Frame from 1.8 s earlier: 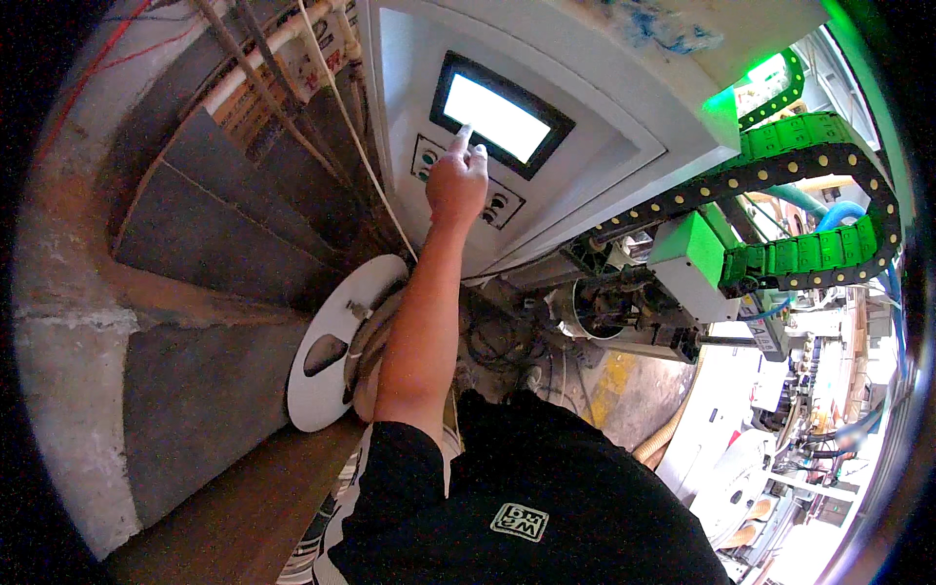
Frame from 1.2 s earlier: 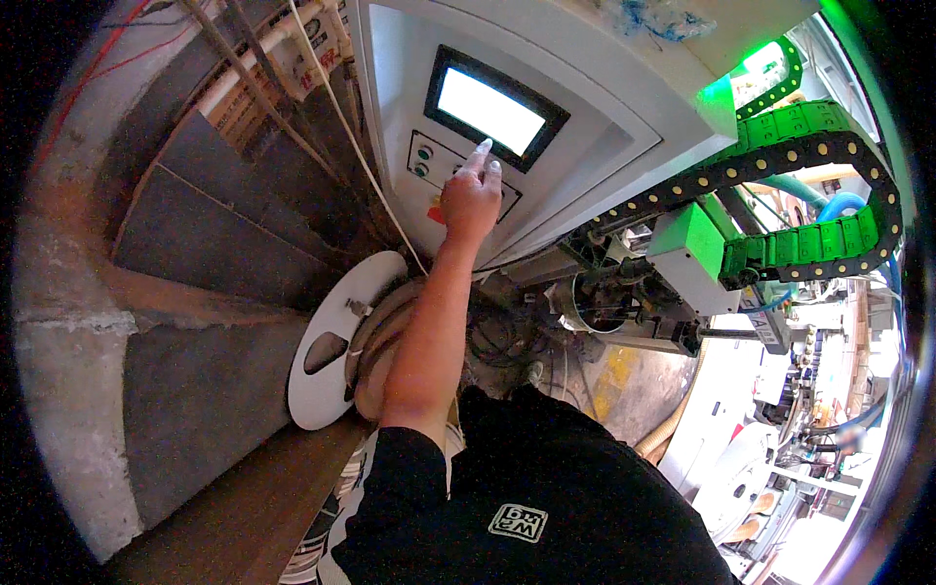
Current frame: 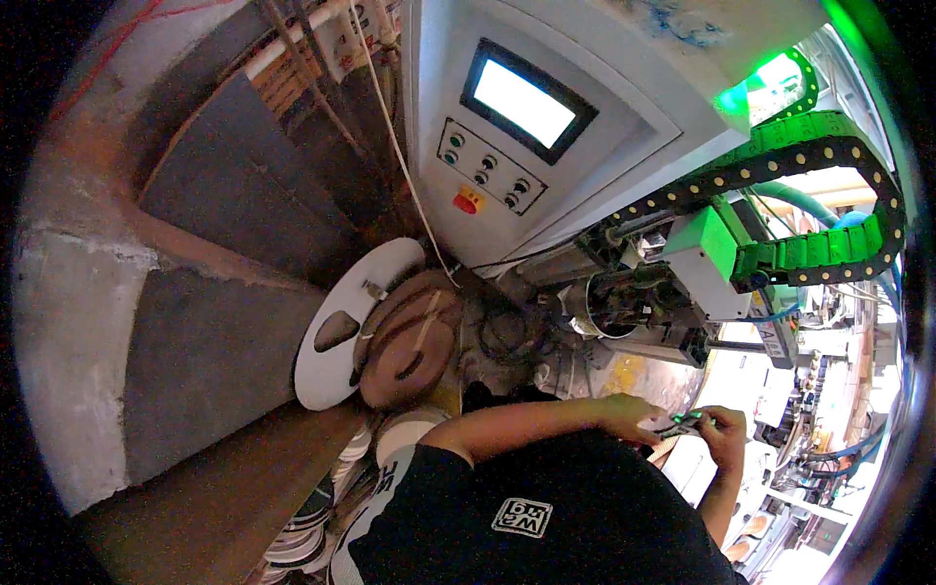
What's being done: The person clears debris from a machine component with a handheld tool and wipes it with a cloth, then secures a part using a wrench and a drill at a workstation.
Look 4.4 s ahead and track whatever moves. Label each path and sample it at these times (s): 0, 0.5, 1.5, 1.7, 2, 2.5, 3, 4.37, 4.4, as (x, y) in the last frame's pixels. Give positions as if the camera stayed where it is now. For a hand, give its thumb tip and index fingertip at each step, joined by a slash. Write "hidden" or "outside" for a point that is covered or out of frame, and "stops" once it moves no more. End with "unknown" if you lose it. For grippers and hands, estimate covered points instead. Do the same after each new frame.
adjustable wrench with red and black grip: (676, 426) (672, 440) (755, 490) (759, 476) (786, 444) (784, 396) (778, 372) (787, 334) (786, 334)
left hand: (650, 434)/(653, 415) (649, 445)/(637, 436) (735, 486)/(725, 489) (752, 475)/(741, 477) (769, 441)/(762, 444) (777, 397)/(771, 393) (772, 375)/(769, 375) (781, 330)/(781, 326) (780, 330)/(780, 327)
right hand: (700, 417)/(694, 415) (700, 444)/(698, 436) (765, 494)/(762, 494) (781, 485)/(775, 486) (794, 447)/(792, 448) (796, 407)/(795, 407) (780, 389)/(778, 388) (756, 364)/(752, 363) (755, 365)/(751, 364)

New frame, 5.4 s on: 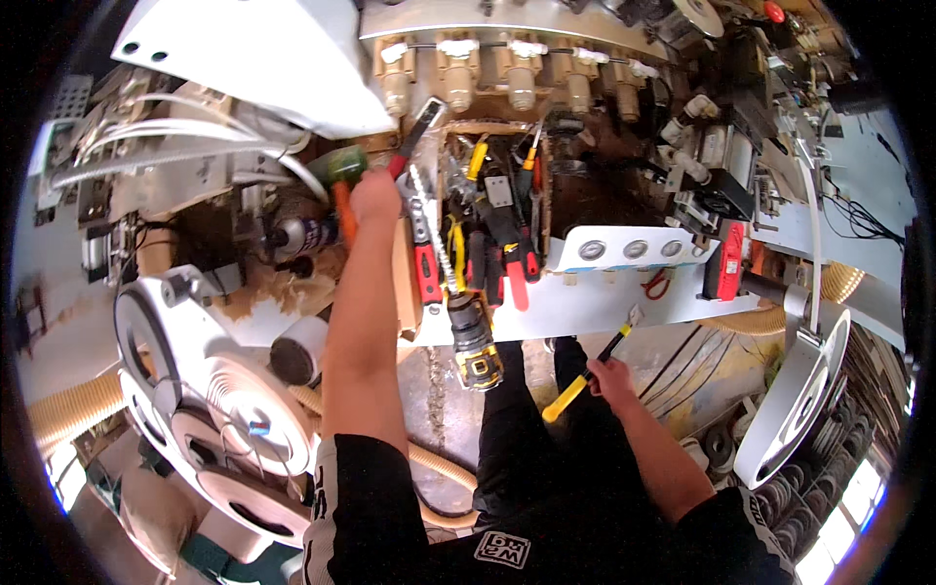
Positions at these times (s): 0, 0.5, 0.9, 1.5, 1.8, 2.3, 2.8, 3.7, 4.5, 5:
hammer with yellow and black handle: (594, 367) (592, 391) (490, 382) (402, 289) (407, 336) (402, 362) (523, 426) (617, 479) (636, 455) (652, 485)
yellow and black cordless drill: (474, 345) (474, 345) (474, 345) (482, 332) (486, 330) (472, 324) (616, 378) (662, 407) (687, 419) (674, 414)
long silver drill bit: (431, 228) (431, 228) (431, 228) (446, 224) (449, 222) (432, 214) (550, 271) (629, 345) (669, 353) (658, 351)
left hand: (390, 183)/(385, 182) (408, 270)/(398, 257) (510, 432)/(497, 411) (436, 342)/(416, 329) (453, 388)/(448, 378) (432, 407)/(435, 403) (507, 480)/(493, 441) (576, 515)/(571, 483) (597, 497)/(591, 463) (599, 518)/(603, 485)
right hand: (591, 357)/(592, 369) (576, 401)/(586, 402) (487, 420)/(499, 400) (461, 340)/(476, 277) (497, 400)/(503, 318) (465, 323)/(467, 309) (593, 401)/(589, 381) (653, 438)/(656, 425) (669, 443)/(675, 422) (657, 448)/(661, 433)

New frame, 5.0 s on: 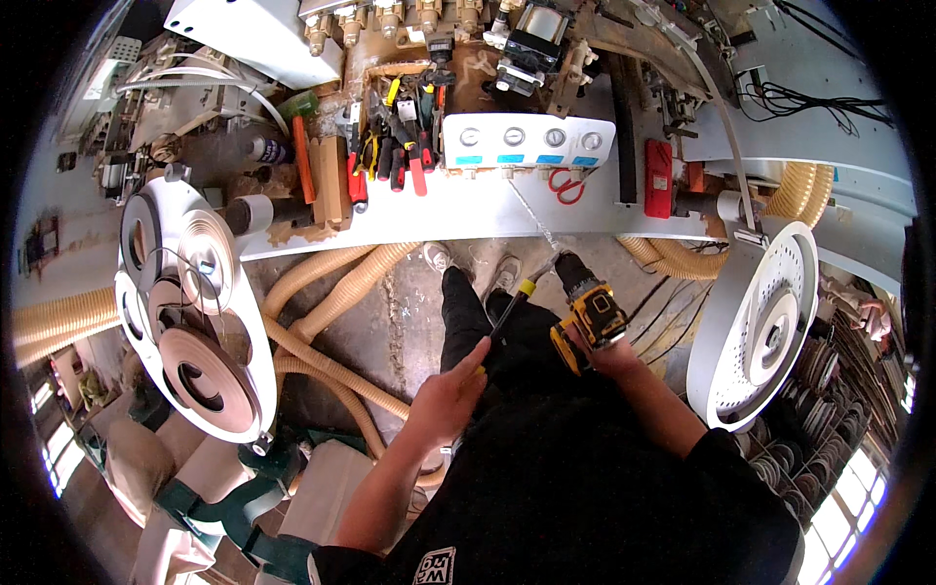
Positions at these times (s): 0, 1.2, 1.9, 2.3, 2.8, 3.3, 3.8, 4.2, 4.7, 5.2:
hammer with yellow and black handle: (507, 314) (526, 343) (499, 279) (461, 300) (532, 322) (578, 295) (469, 249) (527, 328) (531, 315) (407, 264)
yellow and black cordless drill: (589, 307) (593, 327) (575, 314) (595, 324) (583, 316) (619, 300) (581, 354) (616, 331) (591, 314) (588, 335)
long silver drill bit: (532, 214) (527, 225) (535, 222) (540, 220) (541, 216) (597, 214) (579, 215) (562, 216) (545, 212) (560, 214)
left hand: (481, 383)/(482, 342) (486, 411)/(486, 372) (478, 333)/(475, 304) (446, 363)/(432, 331) (495, 388)/(496, 346) (543, 348)/(547, 312) (462, 297)/(450, 272) (486, 401)/(482, 358) (488, 376)/(491, 339) (408, 321)/(391, 295)
right hand: (570, 337)/(571, 319) (569, 354)/(568, 337) (555, 351)/(555, 322) (576, 346)/(568, 329) (568, 339)/(561, 322) (597, 319)/(601, 302) (562, 381)/(560, 351) (588, 349)/(591, 329) (562, 342)/(566, 321) (569, 362)/(568, 333)

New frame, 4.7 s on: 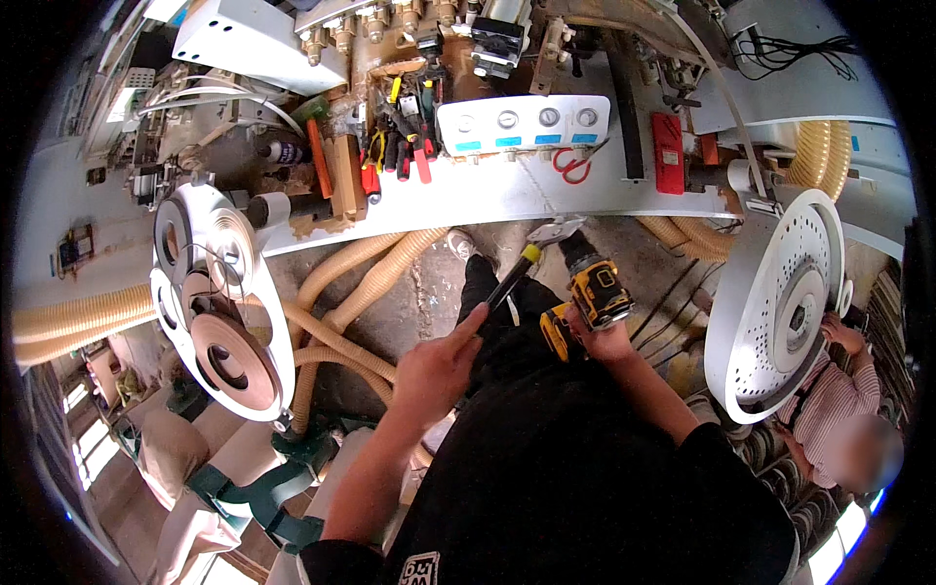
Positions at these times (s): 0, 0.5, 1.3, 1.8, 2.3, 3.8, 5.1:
hammer with yellow and black handle: (507, 284) (400, 243) (389, 205) (416, 123) (416, 123) (416, 123) (407, 119)
yellow and black cordless drill: (592, 290) (586, 307) (584, 300) (564, 249) (515, 286) (369, 209) (355, 185)
long silver drill bit: (540, 189) (553, 189) (577, 191) (596, 158) (606, 197) (597, 153) (533, 205)
left hand: (475, 347)/(479, 311) (407, 298)/(393, 274) (415, 249)/(397, 239) (466, 237)/(454, 207) (527, 317)/(516, 281) (387, 216)/(376, 212) (432, 150)/(408, 140)
right hand: (563, 318)/(568, 298) (563, 337)/(563, 307) (571, 349)/(578, 291) (534, 315)/(559, 255) (568, 231)/(545, 230) (577, 196)/(563, 198) (531, 201)/(528, 196)

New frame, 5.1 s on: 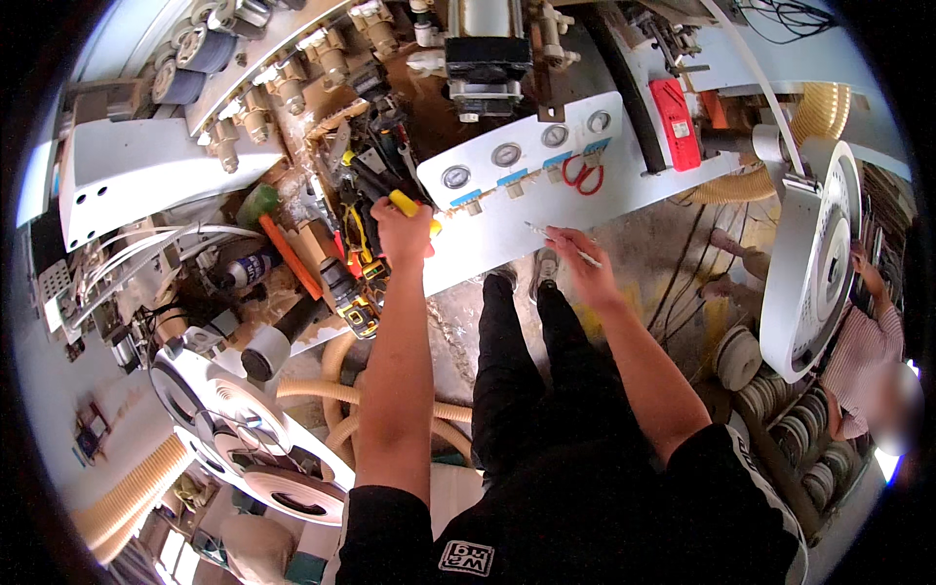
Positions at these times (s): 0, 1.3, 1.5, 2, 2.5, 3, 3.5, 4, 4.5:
hammer with yellow and black handle: (380, 184) (554, 297) (557, 293) (564, 283) (565, 279) (559, 287) (557, 288) (569, 276) (538, 260)
long silver drill bit: (563, 244) (547, 279) (545, 268) (537, 268) (535, 258) (532, 261) (532, 262) (531, 264) (523, 258)
left hand: (421, 206)/(387, 201) (523, 349)/(518, 323) (525, 345)/(520, 318) (528, 339)/(522, 311) (525, 324)/(519, 302) (516, 338)/(513, 307) (519, 335)/(513, 309) (530, 315)/(523, 301) (501, 299)/(492, 279)
right hand: (561, 243)/(552, 233) (553, 285)/(550, 302) (549, 286)/(548, 303) (540, 284)/(543, 298) (540, 283)/(540, 294) (536, 281)/(536, 296) (539, 282)/(539, 292) (533, 285)/(536, 295) (531, 286)/(530, 300)

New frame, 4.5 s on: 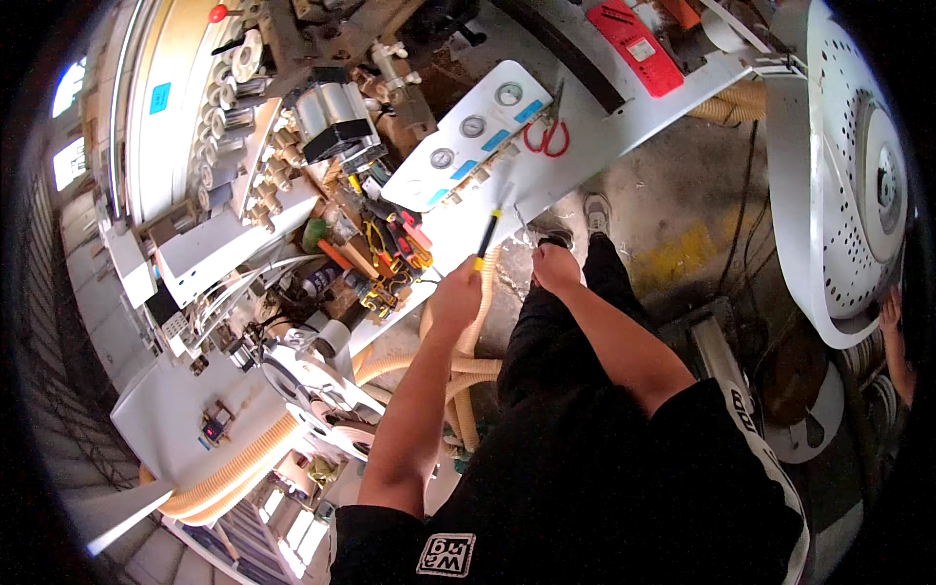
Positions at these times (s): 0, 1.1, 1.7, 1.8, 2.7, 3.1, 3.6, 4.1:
hammer with yellow and black handle: (486, 238) (511, 266) (511, 264) (514, 263) (514, 260) (513, 259) (501, 256) (515, 265)
left hand: (477, 274)/(474, 257) (507, 316)/(503, 284) (507, 318)/(504, 284) (513, 311)/(508, 282) (512, 308)/(508, 278) (509, 301)/(505, 276) (499, 290)/(493, 269) (508, 313)/(507, 284)

